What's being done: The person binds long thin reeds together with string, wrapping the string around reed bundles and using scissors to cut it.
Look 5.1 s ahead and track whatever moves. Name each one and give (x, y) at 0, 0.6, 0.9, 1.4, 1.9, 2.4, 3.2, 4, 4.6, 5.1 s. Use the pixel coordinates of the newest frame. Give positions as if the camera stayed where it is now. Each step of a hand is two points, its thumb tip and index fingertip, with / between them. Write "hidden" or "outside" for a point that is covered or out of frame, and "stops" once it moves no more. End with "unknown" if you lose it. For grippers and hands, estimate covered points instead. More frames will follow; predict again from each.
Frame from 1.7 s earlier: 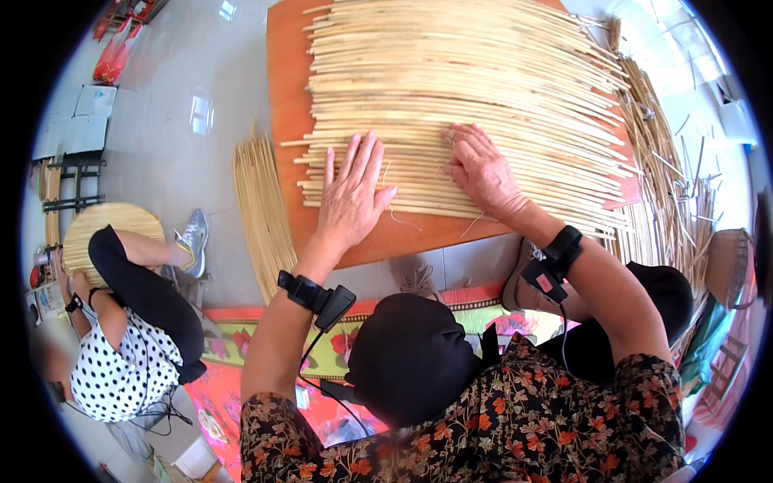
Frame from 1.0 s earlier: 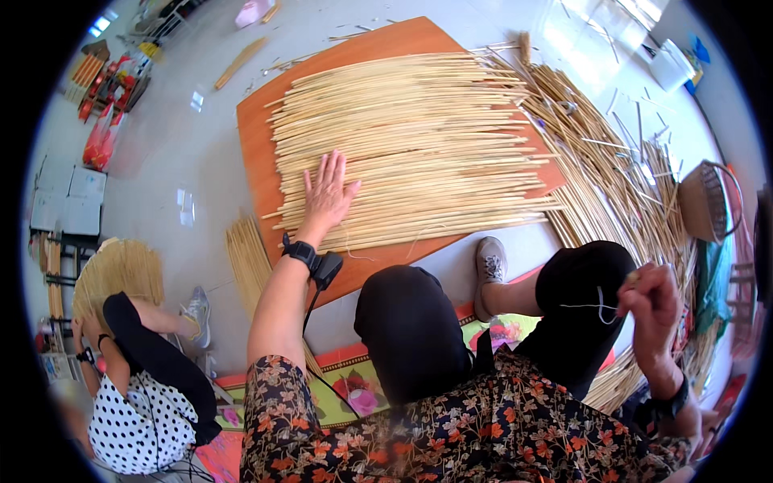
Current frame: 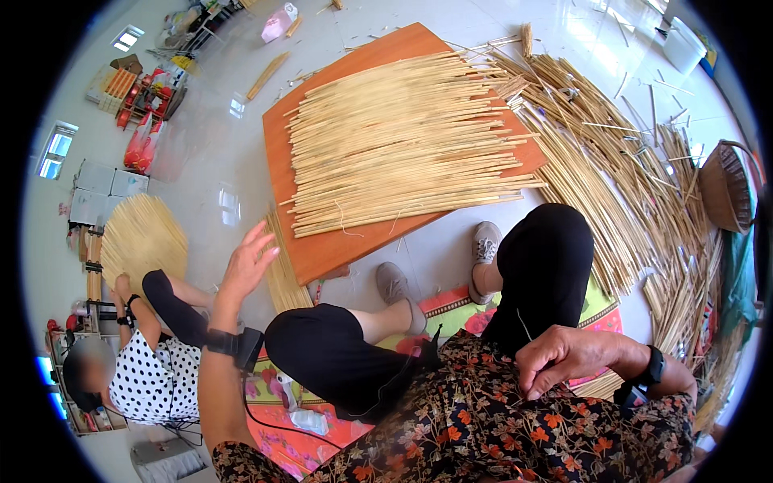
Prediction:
short piece of white string: (524, 326) (533, 293) (536, 276) (541, 250) (545, 295) (544, 313) (446, 295) (473, 226) hidden hidden
left hand: (277, 250)/(273, 235) (405, 187)/(394, 160) (423, 169)/(407, 142) (427, 171)/(411, 143) (399, 180)/(384, 157) (473, 290)/(482, 265) (437, 276)/(439, 267) (423, 168)/(433, 156) (417, 170)/(428, 153) (439, 183)/(427, 155)
right hand: (532, 399)/(527, 395) (523, 395)/(515, 393) (521, 348)/(513, 348) (541, 324)/(527, 323) (571, 346)/(562, 347) (563, 322)/(558, 321) (466, 321)/(459, 319) (475, 267)/(470, 258) (476, 277)/(477, 271) (476, 258)/(475, 253)

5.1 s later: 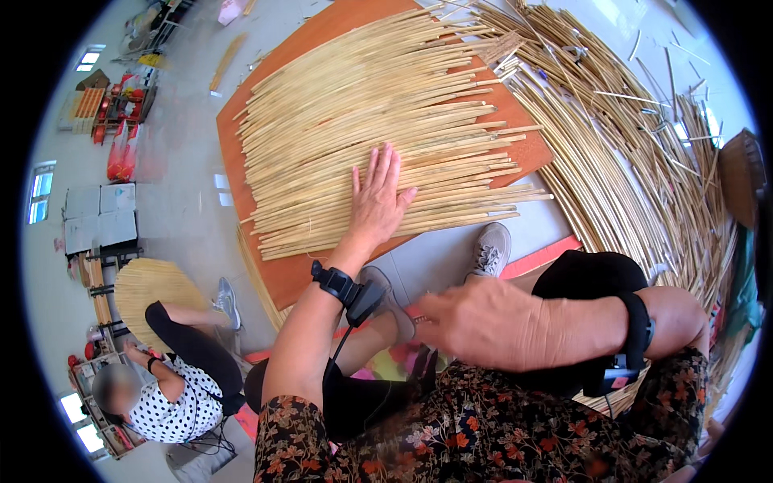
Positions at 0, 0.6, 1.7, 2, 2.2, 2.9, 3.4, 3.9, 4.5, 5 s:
small white thread spool on a stick: hidden hidden (355, 405) (355, 405) (355, 405) (355, 405) (329, 423) (292, 447) (298, 475) (304, 459)
metal sewing needle: hidden (351, 234) (256, 421) (266, 365) hidden hidden hidden (285, 336) (331, 432) hidden
short piece of white string: hidden (392, 302) (286, 439) hidden hidden hidden hidden hidden hidden hidden
left hand: (413, 189)/(394, 154) (384, 325)/(405, 309) (292, 451)/(301, 452) (384, 436)/(388, 441) (402, 433)/(399, 436) (366, 398)/(363, 392) (365, 393)/(365, 390) (296, 439)/(294, 427) (304, 460)/(301, 443) (305, 439)/(306, 421)
right hand: (448, 333)/(447, 327) (381, 260)/(378, 260) (262, 421)/(267, 425) (273, 367)/(273, 366) (313, 270)/(311, 262) (384, 179)/(385, 174) (398, 182)/(400, 178) (310, 352)/(314, 346) (345, 448)/(349, 443) (357, 430)/(357, 429)

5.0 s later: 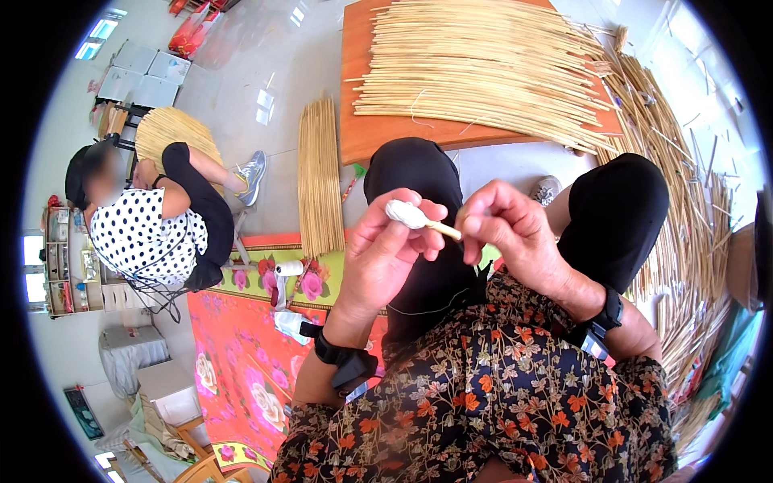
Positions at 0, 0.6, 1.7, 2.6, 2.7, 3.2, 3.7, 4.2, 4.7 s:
small white thread spool on a stick: (412, 216) (388, 238) (300, 222) (321, 228) (345, 225) (408, 236) (427, 235) stops
left hand: (393, 222)/(412, 194) (370, 238)/(384, 204) (286, 228)/(298, 201) (310, 230)/(330, 211) (332, 228)/(353, 207) (394, 240)/(414, 214) (415, 238)/(433, 211) (434, 244)/(444, 223) (429, 241)/(433, 220)
right hand: (473, 220)/(470, 224) (464, 228)/(458, 230) (524, 187)/(517, 190) (585, 168)/(584, 165) (569, 171)/(569, 167) (475, 231)/(476, 229) (462, 234)/(456, 226) (460, 236)/(455, 231) (463, 223)/(460, 229)

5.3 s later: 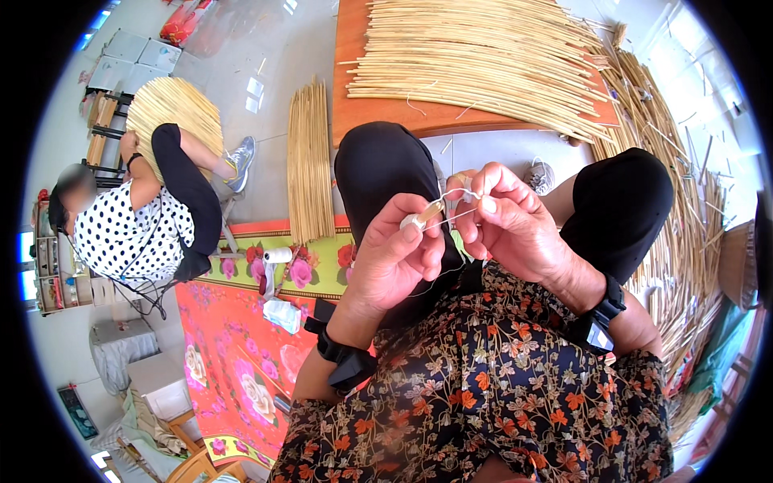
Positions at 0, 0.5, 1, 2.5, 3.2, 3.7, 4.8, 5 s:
small white thread spool on a stick: (417, 221) (358, 222) (325, 239) hidden hidden hidden hidden hidden
metal sewing needle: hidden (526, 140) (557, 127) (438, 110) hidden hidden (503, 33) outside
long white string: (451, 217) (447, 208) (426, 206) (395, 251) (502, 100) (502, 59) (502, 39) (522, 54)
left hand: (404, 227)/(421, 206) (364, 230)/(362, 210) (314, 241)/(311, 220) (271, 229)/(273, 206) (498, 53)/(503, 63) (491, 52)/(490, 53) (493, 34)/(493, 31) (473, 14)/(472, 15)
right hand: (490, 192)/(481, 197) (538, 163)/(527, 171) (567, 149)/(556, 153) (469, 128)/(472, 140) (513, 59)/(516, 70) (520, 58)/(518, 69) (511, 37)/(505, 38) (532, 32)/(528, 34)

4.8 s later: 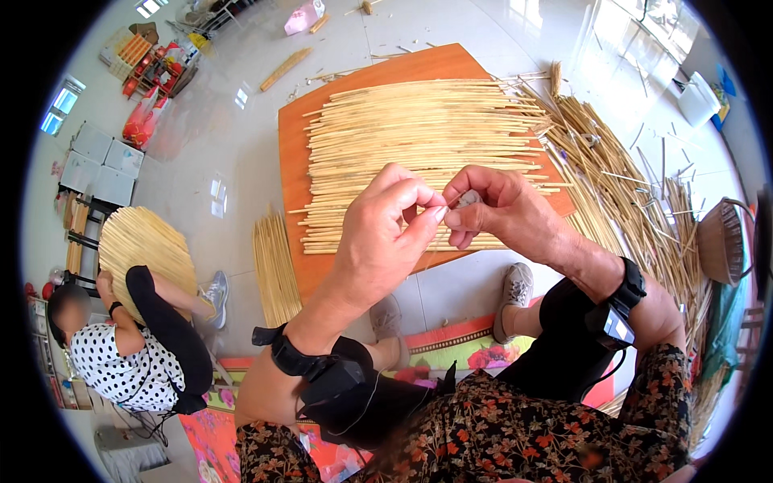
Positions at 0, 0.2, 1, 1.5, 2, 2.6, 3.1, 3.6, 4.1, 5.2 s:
metal sewing needle: (444, 208) (420, 172) (359, 153) (412, 181) (433, 185) (462, 181) (459, 190) (449, 192) hidden (477, 178)
long white string: (444, 215) (467, 235) (444, 365) (453, 374) (466, 378) (492, 225) (482, 236) (469, 252) (469, 230) (483, 235)
left hand: (434, 211)/(433, 208) (408, 199)/(408, 198) (360, 172)/(369, 164) (400, 193)/(408, 189) (417, 191)/(429, 190) (465, 213)/(471, 213) (457, 208)/(458, 191) (444, 201)/(444, 197) (464, 208)/(475, 200) (468, 200)/(482, 191)
right hand: (453, 214)/(447, 211) (476, 199)/(472, 205) (545, 457)/(537, 450) (548, 456)/(536, 453) (579, 461)/(556, 456) (484, 182)/(473, 196) (475, 191)/(468, 196) (463, 203)/(459, 212) (480, 182)/(477, 191) (496, 196)/(505, 191)

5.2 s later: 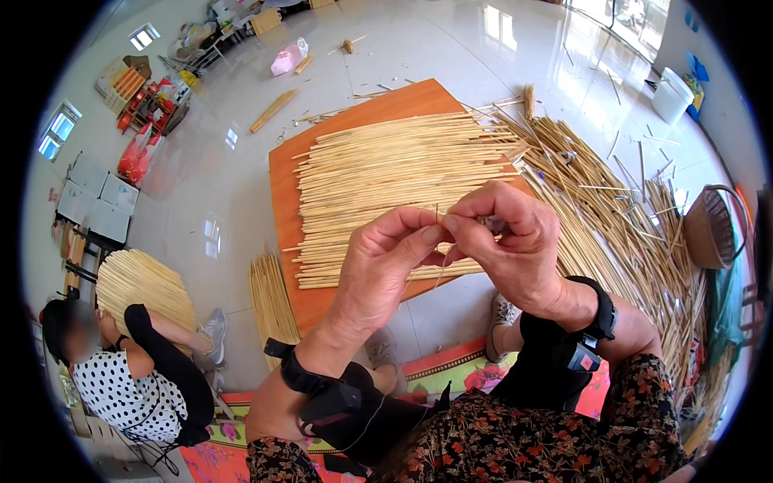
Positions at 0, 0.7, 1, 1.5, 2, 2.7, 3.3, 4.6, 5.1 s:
metal sewing needle: (437, 213) (442, 218) (437, 216) (428, 209) (437, 193) (480, 210) (255, 388) hidden hidden
long white string: (444, 260) (445, 261) (444, 262) (451, 260) (462, 263) (432, 357) (416, 400) (426, 408) (425, 409)
left hand: (431, 231)/(443, 223) (434, 237)/(443, 227) (431, 231)/(439, 225) (423, 225)/(425, 207) (432, 213)/(432, 212) (473, 217)/(481, 213) (254, 395)/(252, 389) (344, 435)/(344, 434) (352, 421)/(351, 421)
right hand: (453, 226)/(460, 221) (454, 222)/(460, 222) (459, 216)/(459, 220) (447, 219)/(437, 228) (458, 216)/(452, 225) (491, 190)/(484, 201) (461, 223)/(449, 231) (409, 274)/(413, 279) (414, 275)/(417, 280)

